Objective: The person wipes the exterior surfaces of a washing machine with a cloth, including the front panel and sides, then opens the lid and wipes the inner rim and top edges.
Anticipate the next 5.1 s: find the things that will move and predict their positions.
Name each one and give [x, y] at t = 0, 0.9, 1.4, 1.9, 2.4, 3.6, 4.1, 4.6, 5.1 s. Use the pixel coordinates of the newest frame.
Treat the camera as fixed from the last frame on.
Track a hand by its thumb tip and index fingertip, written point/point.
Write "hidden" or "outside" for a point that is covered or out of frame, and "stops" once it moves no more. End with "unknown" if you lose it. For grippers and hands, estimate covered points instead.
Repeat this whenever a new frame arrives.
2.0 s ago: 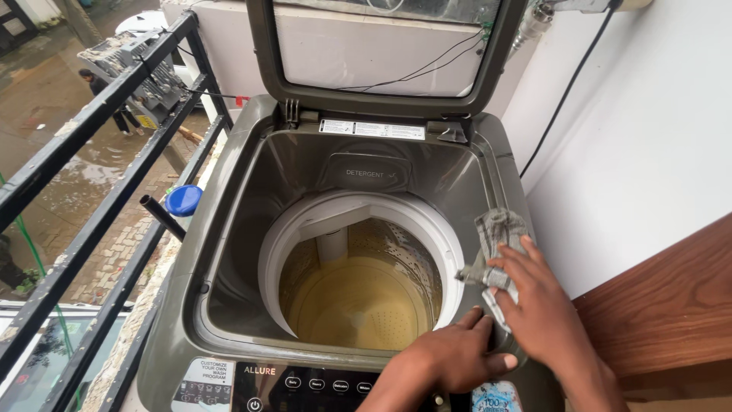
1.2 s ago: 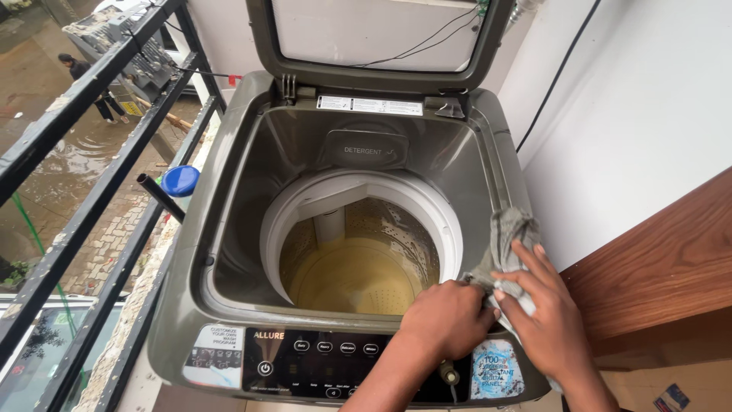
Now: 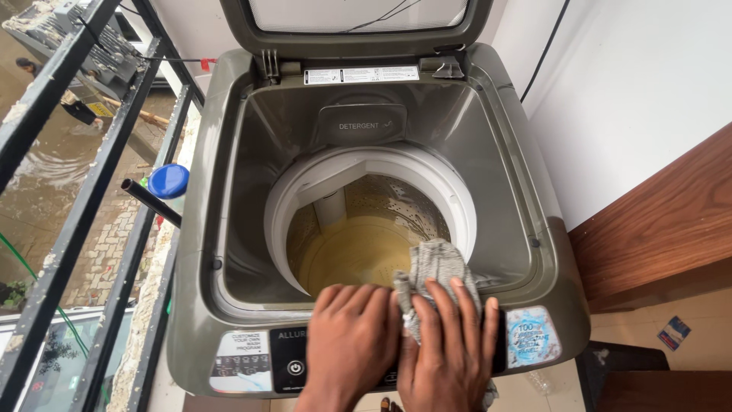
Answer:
grey checked cleaning cloth: [437, 288] [359, 321] [271, 321] [255, 341] [203, 296] [202, 176] [190, 171] [208, 111] [175, 144]
left hand: [391, 297]/[382, 306] [228, 310]/[224, 293] [208, 315]/[205, 297] [145, 305]/[167, 283] [144, 314]/[162, 286] [176, 225]/[170, 214] [204, 208]/[181, 199] [210, 199]/[182, 190] [182, 177]/[167, 177]
right hand: [409, 327]/[418, 295] [342, 389]/[348, 335] [254, 373]/[241, 337] [235, 399]/[237, 360] [188, 359]/[185, 320] [185, 178]/[186, 157] [186, 196]/[182, 177] [193, 134]/[194, 113] [175, 176]/[175, 152]

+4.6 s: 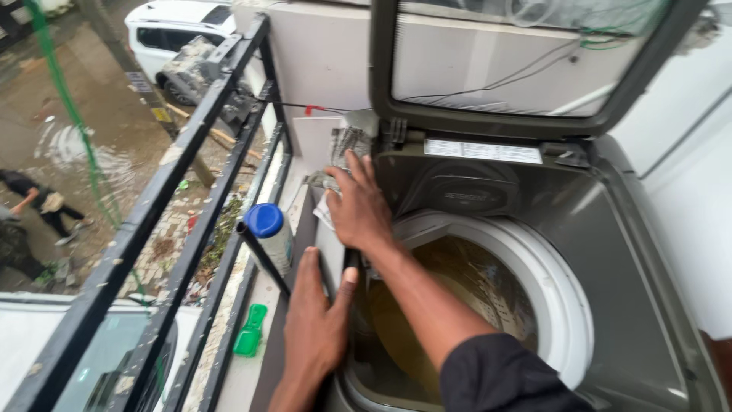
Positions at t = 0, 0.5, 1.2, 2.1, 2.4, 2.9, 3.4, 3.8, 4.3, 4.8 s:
grey checked cleaning cloth: [343, 169] [314, 206] [344, 132] [329, 167] [320, 230] [340, 182] [330, 238] [334, 243] [338, 287] [336, 263]
left hand: [348, 272]/[307, 252] [326, 247]/[294, 236] [347, 254]/[310, 239] [321, 251]/[301, 231] [328, 273]/[307, 252] [330, 295]/[316, 271] [324, 301]/[315, 274] [325, 306]/[315, 278] [309, 303]/[305, 277] [305, 302]/[304, 282]
right hand: [326, 193]/[327, 169] [312, 241]/[311, 213] [337, 156]/[329, 130] [320, 189]/[319, 172] [320, 231]/[313, 218] [330, 209]/[328, 186] [327, 272]/[322, 249] [321, 279]/[320, 249] [343, 330]/[333, 304] [325, 316]/[321, 283]

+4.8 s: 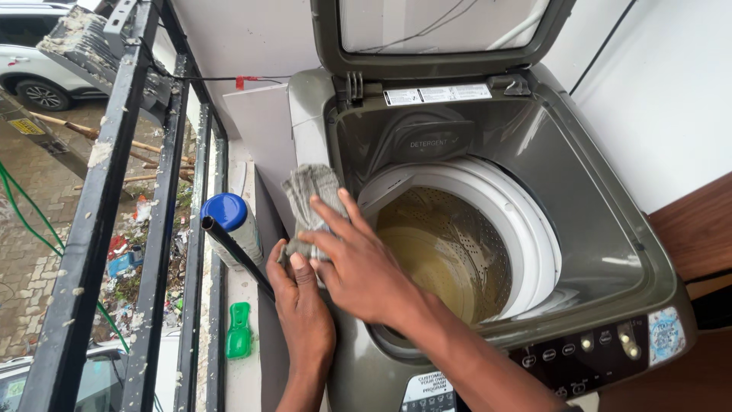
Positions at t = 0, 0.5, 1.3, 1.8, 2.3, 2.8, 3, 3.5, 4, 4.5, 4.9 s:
grey checked cleaning cloth: [316, 212] [313, 212] [325, 246] [326, 307] [328, 291] [351, 333] [356, 347] [377, 379] [431, 398] [450, 377] [537, 356]
left hand: [294, 256]/[285, 244] [289, 266]/[294, 248] [275, 291]/[295, 258] [261, 300]/[290, 263] [249, 314]/[285, 274] [267, 308]/[306, 285] [266, 317]/[299, 281] [258, 330]/[295, 287] [269, 346]/[289, 297] [372, 378]/[369, 331] [393, 371]/[385, 342]
right hand: [317, 263]/[305, 235] [321, 254]/[312, 219] [322, 296]/[314, 260] [331, 387]/[311, 351] [304, 355]/[298, 287] [310, 399]/[302, 335] outside/[305, 356] outside/[312, 406] outside outside/[401, 381] [505, 401]/[507, 344]

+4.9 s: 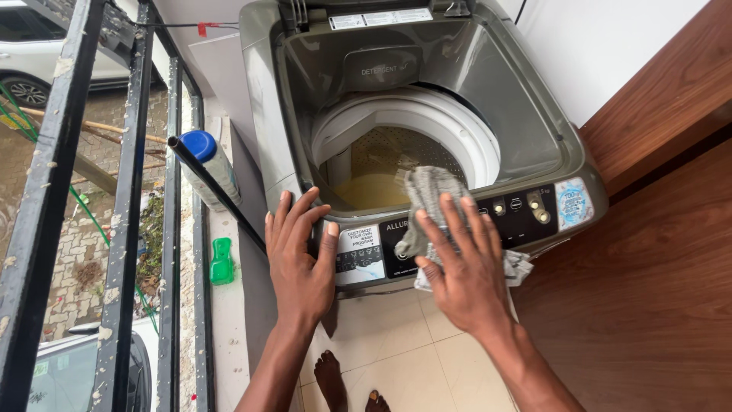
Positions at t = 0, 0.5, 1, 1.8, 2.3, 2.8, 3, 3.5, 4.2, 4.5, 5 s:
grey checked cleaning cloth: [446, 220] [425, 241] [477, 225] [511, 204] [437, 228] [504, 217] [359, 237] [428, 222] [433, 236] [484, 225] [536, 216]
left hand: [332, 226]/[328, 212] [377, 230]/[360, 213] [372, 228]/[358, 216] [358, 218]/[359, 215] [348, 216]/[349, 210] [346, 218]/[347, 211] [306, 218]/[303, 204] [338, 227]/[334, 216] [406, 242]/[407, 218] [411, 232]/[408, 225] [414, 230]/[412, 222]
right hand: [423, 256]/[424, 213] [401, 261]/[406, 223] [452, 239]/[468, 196] [507, 211]/[521, 180] [412, 262]/[427, 215] [495, 228]/[519, 194] [381, 264]/[373, 233] [418, 258]/[425, 220] [423, 258]/[428, 223] [475, 241]/[481, 209] [531, 221]/[542, 196]

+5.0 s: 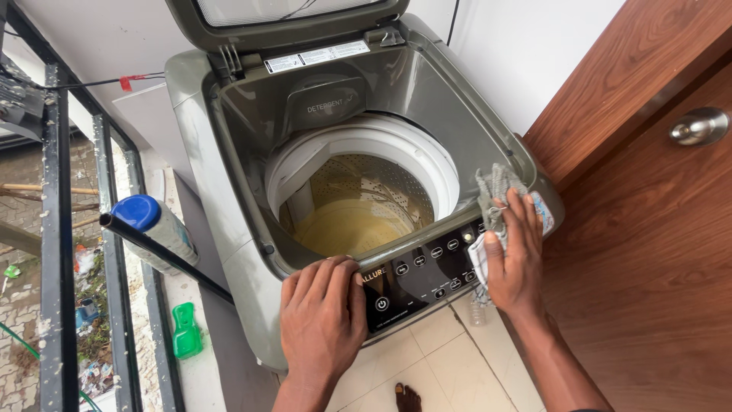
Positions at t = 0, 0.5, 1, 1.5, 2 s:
grey checked cleaning cloth: [496, 223] [400, 261] [487, 224] [552, 199] [503, 217]
left hand: [356, 274]/[353, 266] [368, 262]/[366, 257] [366, 257]/[362, 261] [382, 241]/[377, 247] [465, 232]/[447, 232]
right hand: [491, 232]/[499, 199] [406, 286]/[404, 243] [482, 241]/[486, 202] [555, 192]/[563, 173] [498, 245]/[505, 202]

